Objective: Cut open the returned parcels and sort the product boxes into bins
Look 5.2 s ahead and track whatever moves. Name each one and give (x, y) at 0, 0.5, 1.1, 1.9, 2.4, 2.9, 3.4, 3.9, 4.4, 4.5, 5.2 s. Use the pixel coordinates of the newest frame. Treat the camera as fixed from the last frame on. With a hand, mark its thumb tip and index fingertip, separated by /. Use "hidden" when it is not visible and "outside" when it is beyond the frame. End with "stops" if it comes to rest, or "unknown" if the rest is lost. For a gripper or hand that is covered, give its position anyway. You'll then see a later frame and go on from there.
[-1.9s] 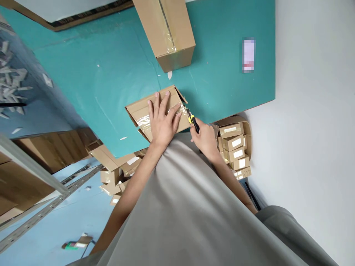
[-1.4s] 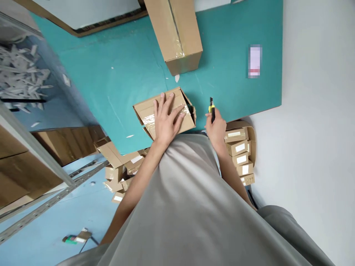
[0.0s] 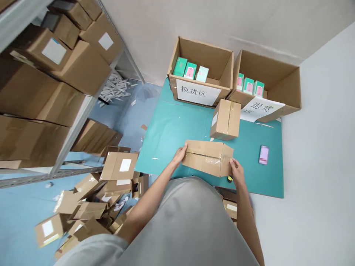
long brown cardboard parcel: (208, 158) (196, 156) (196, 153) (195, 158) (197, 154) (196, 154) (195, 160) (196, 159) (190, 157) stops
left hand: (188, 143)/(188, 150) (177, 151)/(177, 150) (176, 153)/(176, 151) (179, 168)/(175, 151) (180, 172)/(179, 153) (190, 166)/(190, 164) (173, 161)/(174, 159) (194, 162)/(193, 153) (191, 164)/(186, 150) (188, 163)/(182, 149) (188, 162)/(193, 156)
right hand: (231, 160)/(230, 159) (213, 156)/(211, 158) (215, 160)/(216, 159) (202, 162)/(201, 154) (202, 150)/(203, 139) (208, 152)/(206, 140) (225, 162)/(227, 153) (202, 162)/(199, 154) (203, 159)/(200, 154) (204, 158)/(201, 156) (197, 165)/(193, 165)

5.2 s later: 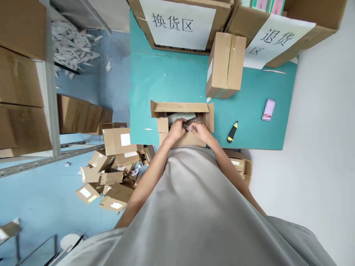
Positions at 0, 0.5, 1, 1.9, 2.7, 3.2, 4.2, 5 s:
long brown cardboard parcel: (183, 123) (182, 121) (184, 125) (172, 116) stops
green and pink product box: (182, 118) (187, 116) (186, 112) (199, 114) (175, 107) (178, 109) (196, 121) (206, 119)
clear bubble wrap: (190, 124) (192, 124) (189, 125) hidden hidden hidden hidden (182, 126)
left hand: (181, 128)/(186, 121) (181, 121)/(179, 114) (172, 122)/(174, 106) (166, 108)/(166, 94) (169, 99)/(176, 91) (172, 114)/(185, 117) (186, 129)/(181, 120) (198, 136)/(190, 118)
right hand: (192, 129)/(188, 130) (197, 127)/(194, 123) (190, 123)/(193, 123) (221, 109)/(223, 114) (194, 123)/(190, 123) (185, 131)/(184, 127) (191, 138)/(201, 116) (204, 133)/(201, 117)

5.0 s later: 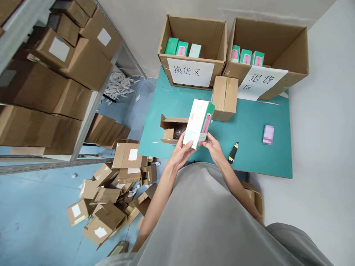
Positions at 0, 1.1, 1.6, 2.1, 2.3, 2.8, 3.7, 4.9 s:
green and pink product box: (199, 124) (207, 127) (203, 127) (202, 127) (202, 126) (205, 128) (202, 132) (199, 137)
left hand: (194, 142)/(190, 129) (197, 143)/(195, 136) (202, 146)/(186, 131) (194, 143)/(193, 138) (201, 146)/(190, 136) (196, 145)/(192, 140) (192, 146)/(190, 142) (192, 142)/(193, 141)
right hand: (200, 141)/(199, 129) (207, 138)/(215, 130) (200, 138)/(211, 130) (203, 135)/(210, 130) (201, 135)/(210, 128) (206, 135)/(212, 129) (214, 127)/(221, 114) (203, 150)/(202, 141)

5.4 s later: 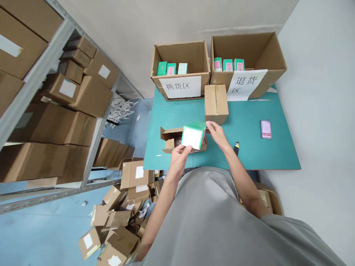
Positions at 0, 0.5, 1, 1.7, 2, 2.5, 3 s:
green and pink product box: (194, 136) (209, 135) (214, 139) (213, 112) (215, 106) (197, 47) (189, 69)
left hand: (191, 145)/(191, 149) (209, 140)/(201, 142) (209, 154)/(204, 149) (211, 123)/(205, 122) (212, 116)/(206, 116) (196, 60)/(191, 58) (185, 77)/(187, 75)
right hand: (206, 122)/(202, 124) (216, 126)/(204, 132) (223, 124)/(215, 122) (214, 119)/(210, 117) (213, 114)/(212, 111) (197, 56)/(196, 54) (187, 77)/(188, 77)

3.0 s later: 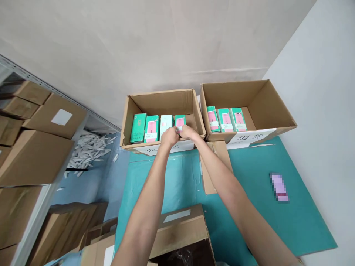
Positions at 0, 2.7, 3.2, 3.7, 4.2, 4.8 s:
long brown cardboard parcel: (180, 242) outside hidden hidden hidden hidden
clear bubble wrap: (183, 258) outside hidden hidden hidden hidden
left hand: (176, 135)/(178, 129) outside unknown
right hand: (179, 135)/(179, 132) outside unknown

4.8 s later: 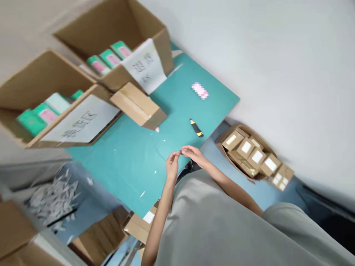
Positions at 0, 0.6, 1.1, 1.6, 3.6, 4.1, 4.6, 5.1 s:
parcel with four white labels and handwriting: (282, 177) (282, 177) (282, 177) (282, 177) (268, 171) (286, 181) (228, 144) (169, 147)
left hand: (179, 153)/(180, 154) (243, 189)/(242, 190) (289, 215)/(283, 214) (305, 216)/(300, 216) (271, 177)/(267, 171) (292, 186)/(287, 179) (260, 183)/(248, 172) (199, 183)/(183, 182)
right hand: (181, 152)/(180, 150) (246, 191)/(241, 186) (291, 215)/(282, 207) (311, 215)/(300, 207) (277, 181)/(274, 181) (313, 198)/(307, 194) (276, 182)/(266, 168) unknown

